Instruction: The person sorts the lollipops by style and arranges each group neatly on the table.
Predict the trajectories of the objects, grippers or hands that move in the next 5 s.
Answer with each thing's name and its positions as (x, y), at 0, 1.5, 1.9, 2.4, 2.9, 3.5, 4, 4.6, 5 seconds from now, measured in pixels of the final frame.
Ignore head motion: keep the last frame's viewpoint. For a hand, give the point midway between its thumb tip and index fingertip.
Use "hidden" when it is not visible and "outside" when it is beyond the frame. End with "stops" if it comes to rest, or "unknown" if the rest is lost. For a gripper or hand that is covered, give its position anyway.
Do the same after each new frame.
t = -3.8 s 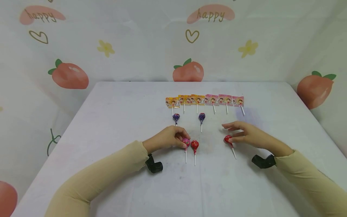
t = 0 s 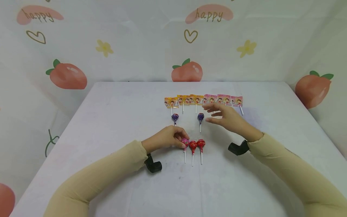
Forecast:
purple round lollipop: (201, 120) (206, 113) (212, 115) (210, 135) (209, 147) stops
right hand: (203, 115) (204, 108) (210, 111) (208, 131) (206, 142) (204, 143) (204, 143) (204, 142) (203, 132)

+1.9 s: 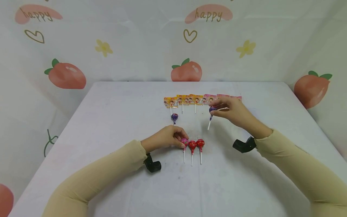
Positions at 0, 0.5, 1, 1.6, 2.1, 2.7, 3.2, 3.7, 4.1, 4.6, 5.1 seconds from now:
purple round lollipop: (211, 115) (210, 135) (208, 146) stops
right hand: (209, 110) (207, 131) (205, 142) (204, 143) (203, 143) (203, 142) (202, 132) (183, 106) (173, 110) (171, 116) (172, 118)

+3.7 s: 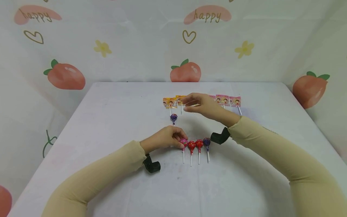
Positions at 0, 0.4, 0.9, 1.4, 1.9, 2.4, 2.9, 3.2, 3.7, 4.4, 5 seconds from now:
purple round lollipop: (173, 120) (173, 120) (173, 120) (173, 121) (175, 113) (185, 102) (202, 117) (212, 130) (214, 146) stops
right hand: (182, 106) (173, 110) (170, 116) (171, 118) (174, 108) (184, 98) (202, 112) (210, 126) (214, 142) stops

